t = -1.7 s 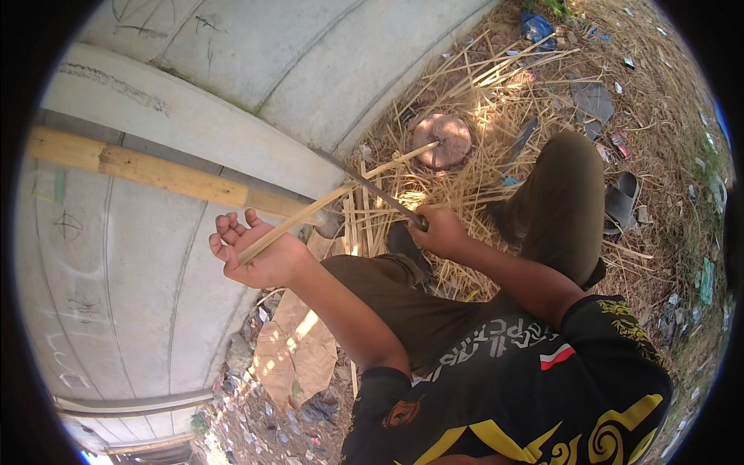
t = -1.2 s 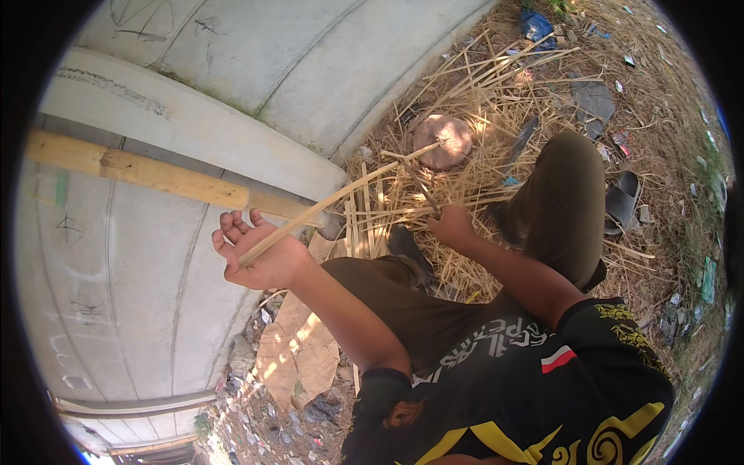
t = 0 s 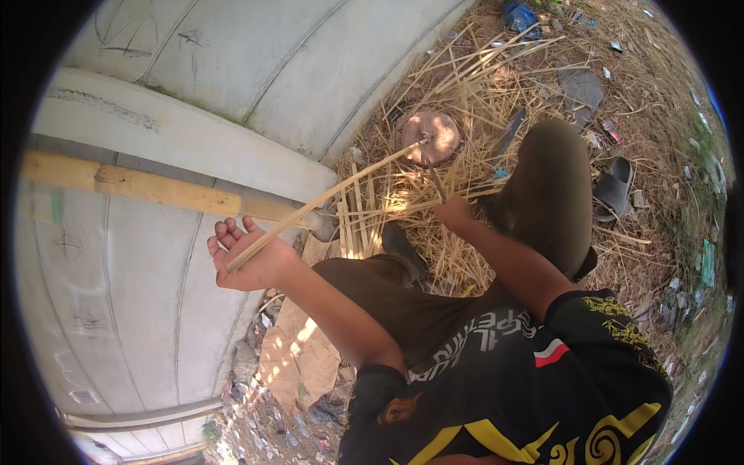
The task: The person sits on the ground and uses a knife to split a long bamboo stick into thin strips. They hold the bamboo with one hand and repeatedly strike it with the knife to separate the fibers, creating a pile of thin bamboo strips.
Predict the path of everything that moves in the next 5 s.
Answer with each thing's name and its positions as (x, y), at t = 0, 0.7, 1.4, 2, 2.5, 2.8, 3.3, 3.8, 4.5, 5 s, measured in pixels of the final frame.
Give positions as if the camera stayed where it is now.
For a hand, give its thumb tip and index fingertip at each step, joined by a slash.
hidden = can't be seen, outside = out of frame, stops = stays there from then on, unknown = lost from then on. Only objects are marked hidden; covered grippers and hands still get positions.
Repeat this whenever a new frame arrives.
long thin bamboo strip: (323, 198) (324, 199) (324, 204) (320, 204) (321, 204) (305, 185) (323, 157) (326, 166) (330, 173) (322, 181)
long knife with wooden handle: (436, 178) (420, 189) (369, 160) (372, 179) (397, 173) (325, 171) (386, 135) (435, 164) (436, 158) (424, 157)
left hand: (216, 265)/(216, 242) (215, 266)/(241, 258) (213, 272)/(239, 267) (212, 269)/(238, 269) (212, 270)/(238, 267) (190, 231)/(218, 231) (177, 206)/(227, 196) (181, 225)/(218, 220) (188, 237)/(223, 232) (188, 244)/(221, 240)
right hand: (434, 209)/(441, 211) (423, 209)/(428, 213) (403, 210)/(410, 207) (407, 219)/(413, 215) (414, 214)/(423, 210) (395, 188)/(404, 181) (424, 180)/(431, 176) (441, 191)/(446, 189) (440, 187)/(445, 184) (431, 181)/(439, 179)

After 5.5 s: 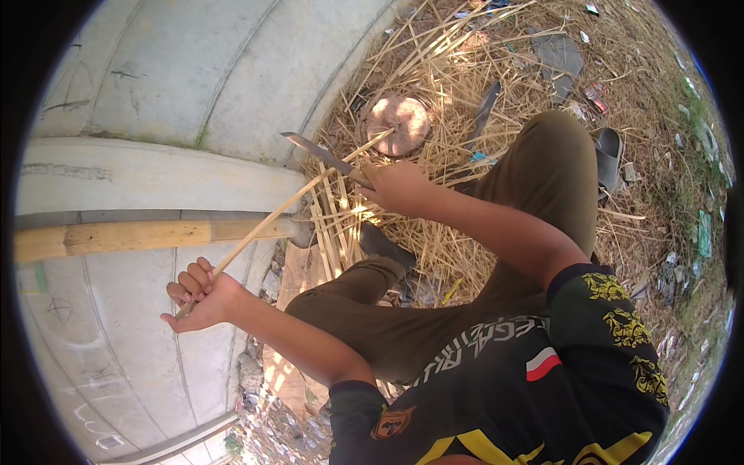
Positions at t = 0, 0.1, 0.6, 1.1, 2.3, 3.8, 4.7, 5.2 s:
long thin bamboo strip: (277, 213) (282, 208) (286, 202) (277, 209) (285, 200) (281, 206) (282, 218) (276, 224)
long knife with wooden handle: (330, 159) (303, 184) (407, 144) (380, 214) (410, 183) (311, 212) (357, 136) (343, 162)
left hand: (159, 312)/(189, 299) (161, 309)/(190, 296) (160, 305)/(189, 294) (157, 314)/(191, 295) (158, 324)/(194, 297) (166, 270)/(200, 297) (198, 286)/(212, 302) (196, 283)/(214, 306)
right hand: (365, 193)/(379, 179) (360, 200)/(371, 180) (410, 172)/(415, 170) (383, 205)/(384, 223) (404, 191)/(416, 198) (374, 222)/(383, 218) (378, 206)/(382, 207) (379, 220)/(389, 220)

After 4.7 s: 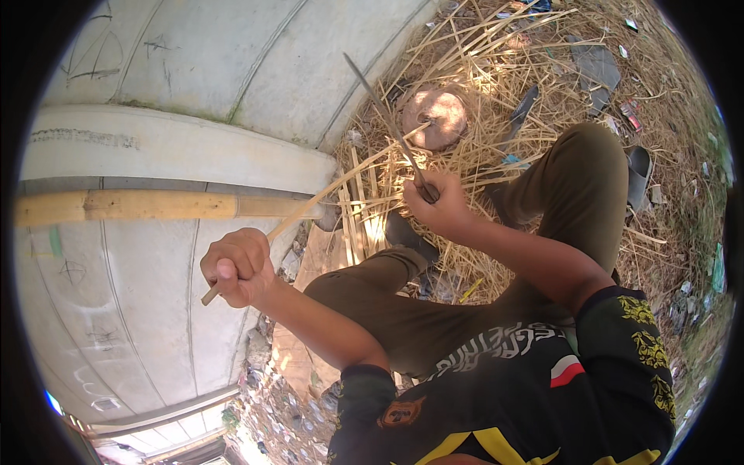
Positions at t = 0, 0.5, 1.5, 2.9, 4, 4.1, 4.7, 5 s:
long thin bamboo strip: (313, 202) (306, 207) (299, 208) (297, 202) (306, 193) (304, 197) (307, 192) (304, 198)
long knife with wooden handle: (392, 128) (375, 153) (406, 191) (411, 172) (416, 191) (414, 185) (367, 165) (348, 147)
left hand: (221, 263)/(233, 280) (219, 260)/(234, 284) (212, 245)/(228, 271) (193, 244)/(214, 266) (196, 237)/(210, 257) stops
right hand: (407, 199)/(410, 200) (407, 214)/(416, 215) (419, 214)/(429, 220) (420, 203)/(430, 206) (420, 205)/(428, 206) (415, 204)/(424, 205) (411, 209)/(416, 205) (404, 204)/(409, 202)

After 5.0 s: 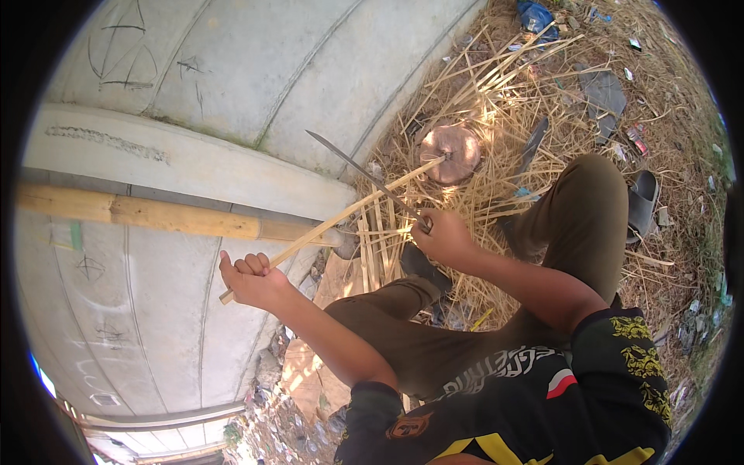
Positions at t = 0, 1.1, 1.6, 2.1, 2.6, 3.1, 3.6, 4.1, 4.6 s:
long knife with wooden handle: (371, 178) (403, 199) (385, 207) (379, 200) (355, 219) (351, 218) (351, 208) (357, 200) (421, 198)

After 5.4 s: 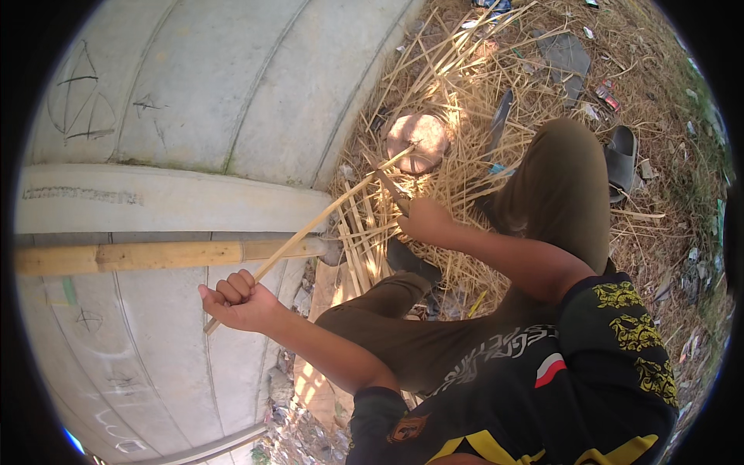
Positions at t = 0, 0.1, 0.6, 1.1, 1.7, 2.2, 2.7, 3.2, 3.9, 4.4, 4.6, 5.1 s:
long knife with wooden handle: (388, 186) (355, 187) (400, 188) (379, 183) (402, 183) (312, 215) (405, 183) (341, 222) (334, 188) (409, 180) (397, 180) (423, 182)
right hand: (402, 224)/(408, 217) (391, 228)/(400, 222) (420, 224)/(420, 214) (397, 213)/(405, 218) (418, 214)/(430, 213) (387, 229)/(393, 222) (413, 213)/(423, 214) (404, 237)/(408, 231) (386, 227)/(392, 219) (418, 207)/(420, 209) (403, 200)/(406, 204) (428, 207)/(436, 211)

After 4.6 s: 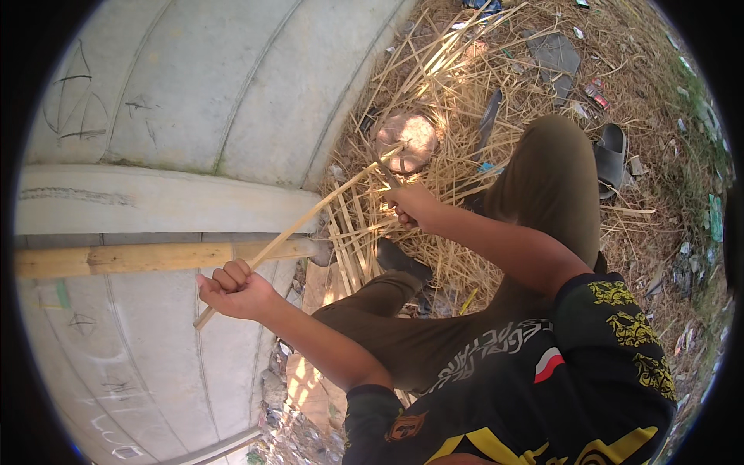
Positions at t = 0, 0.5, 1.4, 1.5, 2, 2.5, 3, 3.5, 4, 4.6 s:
long knife with wooden handle: (388, 178) (415, 180) (412, 174) (402, 174) (338, 208) (351, 170) (420, 168) (298, 209) (421, 166) (416, 174)
left hand: (197, 277)/(223, 296) (199, 280)/(223, 299) (197, 278)/(222, 298) (197, 276)/(223, 296) (196, 285)/(222, 301) (188, 324)/(221, 300) (192, 331)/(223, 301) (192, 336)/(223, 305) (197, 337)/(224, 304) (193, 309)/(225, 304)
right hand: (395, 197)/(397, 201) (419, 204)/(427, 209) (415, 200)/(424, 205) (407, 204)/(417, 207) (400, 226)/(400, 217) (389, 215)/(394, 210) (420, 202)/(424, 194) (378, 218)/(383, 206) (428, 188)/(434, 188) (427, 195)/(434, 193)

